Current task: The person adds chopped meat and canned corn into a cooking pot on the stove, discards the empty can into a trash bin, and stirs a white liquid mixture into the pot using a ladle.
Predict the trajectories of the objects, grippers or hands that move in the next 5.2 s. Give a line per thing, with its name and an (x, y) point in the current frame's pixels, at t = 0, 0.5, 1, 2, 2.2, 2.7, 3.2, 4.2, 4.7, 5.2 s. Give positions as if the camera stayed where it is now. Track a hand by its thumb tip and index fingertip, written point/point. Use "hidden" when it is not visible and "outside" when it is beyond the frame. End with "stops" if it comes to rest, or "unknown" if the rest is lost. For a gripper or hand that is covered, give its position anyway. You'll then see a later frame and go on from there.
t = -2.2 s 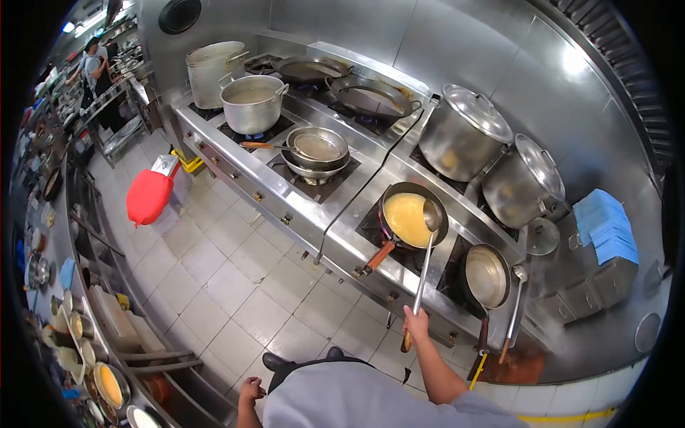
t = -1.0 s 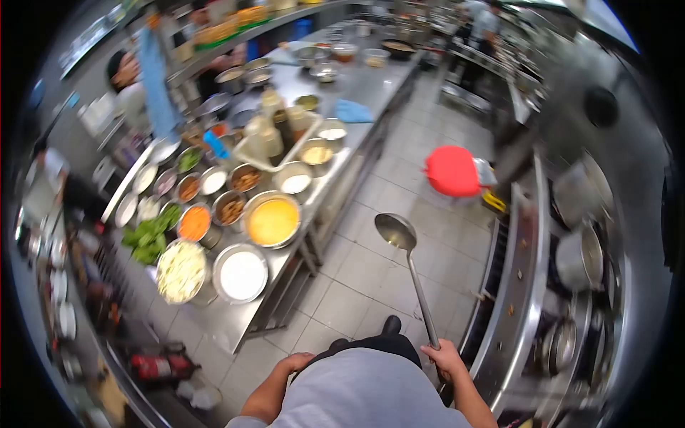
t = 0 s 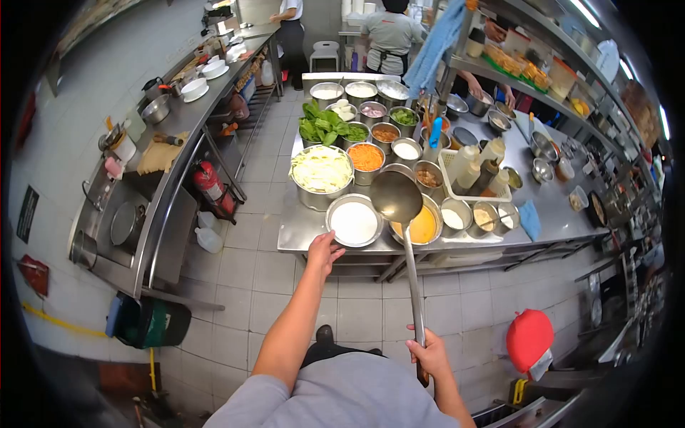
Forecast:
long steel ladle with wooden handle: (412, 267) (357, 233) (223, 238) (127, 185) (118, 182) (109, 185) (115, 188) (119, 188) stops
steel bowl of white liquid: (354, 221) (309, 245) (194, 297) (109, 212) (103, 204) (101, 195) (108, 199) stops
left hand: (332, 231)/(332, 232) (287, 255)/(284, 256) (190, 315)/(188, 318) (111, 225)/(111, 228) (104, 215)/(105, 217) (103, 203)/(103, 206) (107, 209)/(107, 212) (112, 205)/(111, 208) stops
right hand: (407, 341)/(408, 327) (355, 318)/(358, 302) (253, 291)/(251, 280) (144, 196)/(142, 188) (132, 194)/(131, 186) (118, 193)/(115, 181) (125, 191)/(123, 182) (127, 195)/(126, 185) (133, 186)/(128, 179) (132, 194)/(129, 183)

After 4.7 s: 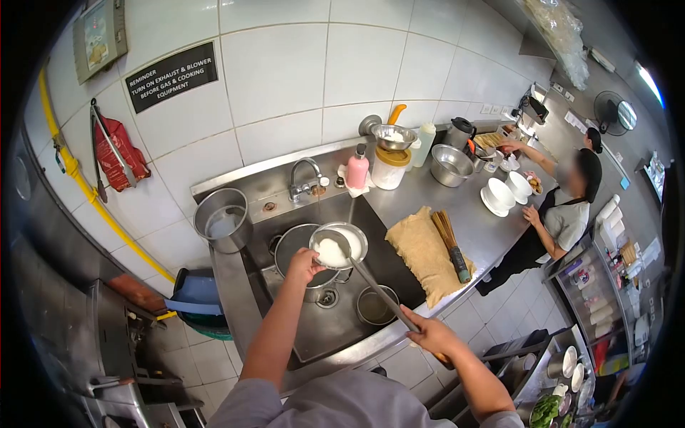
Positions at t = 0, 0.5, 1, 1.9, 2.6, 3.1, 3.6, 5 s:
long steel ladle with wooden handle: (381, 293) (377, 283) (375, 301) (384, 302) (372, 297) (381, 296) (369, 301) (377, 295)
left hand: (317, 250)/(315, 248) (322, 252)/(319, 253) (329, 257)/(325, 257) (333, 261)/(330, 262) (332, 255)/(328, 256) (319, 249)/(317, 248) (324, 251)/(320, 251) (334, 257)/(329, 259)
right hand: (407, 334)/(404, 303) (388, 327)/(394, 298) (386, 340)/(391, 309) (396, 340)/(395, 318) (383, 338)/(386, 308) (395, 339)/(398, 308) (389, 345)/(390, 314) (390, 339)/(395, 310)

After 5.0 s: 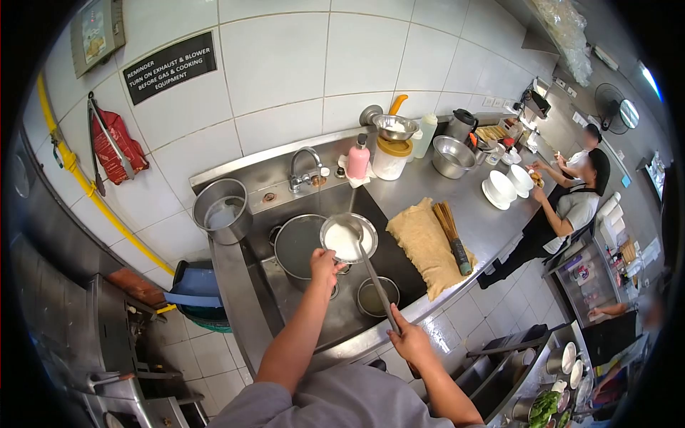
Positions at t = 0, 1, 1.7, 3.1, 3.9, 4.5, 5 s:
long steel ladle with wooden handle: (378, 287) (387, 300) (437, 327) hidden hidden hidden hidden
steel bowl of white liquid: (349, 239) (359, 243) (409, 265) outside hidden hidden hidden
left hand: (334, 248)/(330, 250) (343, 253)/(339, 254) (388, 271)/(383, 269) outside unknown
right hand: (391, 332)/(396, 302) (396, 343)/(404, 316) (430, 380)/(447, 357) unknown

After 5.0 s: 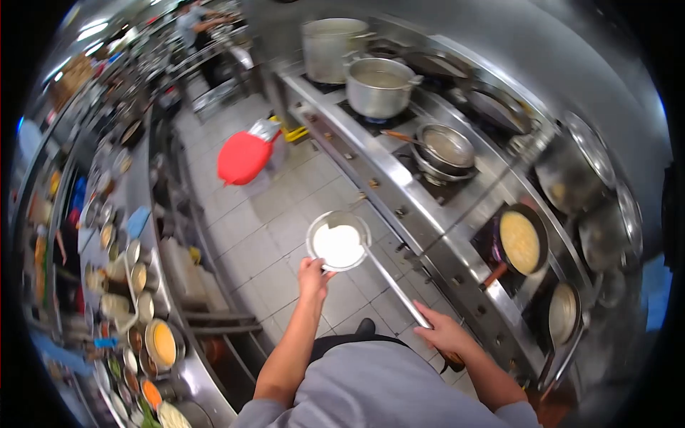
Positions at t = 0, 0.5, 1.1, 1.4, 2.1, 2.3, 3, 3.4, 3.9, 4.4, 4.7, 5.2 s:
long steel ladle with wooden handle: (394, 286) (372, 262) (328, 261) (302, 265) (301, 262) (302, 267) (309, 285) (327, 276) (362, 270) (426, 266) (470, 266) (512, 278)
steel bowl of white liquid: (338, 242) (319, 227) (278, 234) (265, 243) (247, 260) (243, 272) (212, 355) (194, 385) (189, 383) hidden hidden hidden
left hand: (321, 257)/(317, 258) (306, 244)/(299, 247) (268, 251)/(263, 254) (257, 260)/(253, 261) (241, 280)/(238, 284) (239, 293)/(236, 297) (220, 376)/(219, 378) (205, 400)/(203, 399) (204, 400)/(198, 393) (290, 300)/(298, 301) (349, 247)/(351, 248) (396, 207)/(395, 206)
right hand: (418, 329)/(416, 300) (401, 312)/(398, 282) (361, 302)/(358, 274) (337, 297)/(330, 274) (350, 305)/(338, 276) (352, 307)/(339, 280) (343, 308)/(342, 303) (351, 301)/(350, 296) (379, 299)/(378, 296) (443, 307)/(439, 302) (472, 321)/(468, 314) (479, 324)/(482, 320)

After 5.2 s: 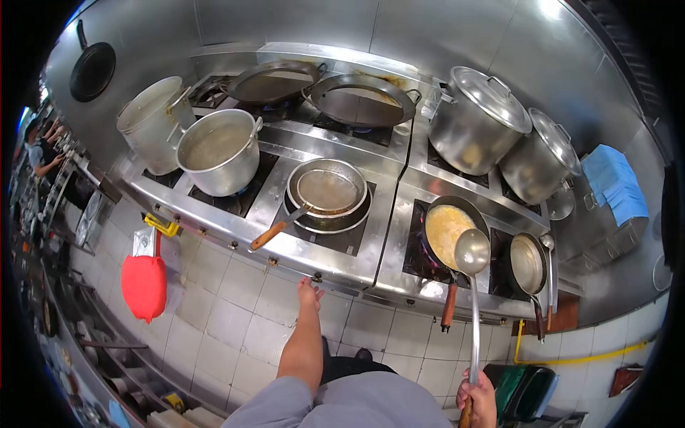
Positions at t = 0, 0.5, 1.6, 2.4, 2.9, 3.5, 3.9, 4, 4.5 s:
long steel ladle with wooden handle: (475, 321) (471, 328) (468, 327) (468, 326) (468, 327) (469, 327) (470, 327) (469, 324) (418, 326)
left hand: (310, 277)/(307, 274) (311, 274)/(312, 273) (311, 274)/(314, 272) (313, 274)/(310, 273) (315, 275)/(310, 272) (315, 275)/(310, 272) (313, 277)/(308, 276) (312, 282)/(309, 281) (287, 352)/(286, 349)
right hand: (464, 385)/(464, 375) (458, 398)/(459, 393) (455, 394)/(456, 386) (456, 394)/(456, 385) (456, 395)/(457, 386) (458, 395)/(458, 384) (457, 392)/(457, 381) (457, 389)/(458, 378) (444, 369)/(436, 363)

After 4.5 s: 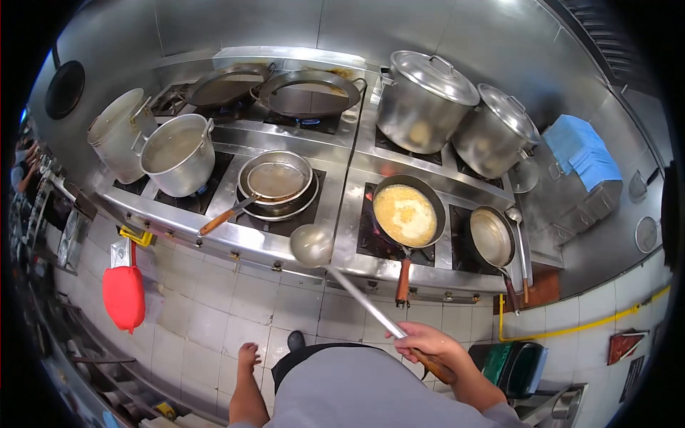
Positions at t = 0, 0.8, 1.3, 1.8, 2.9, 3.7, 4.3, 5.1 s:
long steel ladle with wooden handle: (362, 299) (319, 386) outside outside outside outside outside (397, 425)
left hand: (257, 344)/(255, 341) outside outside outside outside outside outside outside
right hand: (395, 342)/(387, 337) (378, 381)/(365, 381) outside outside outside outside outside outside/(428, 427)

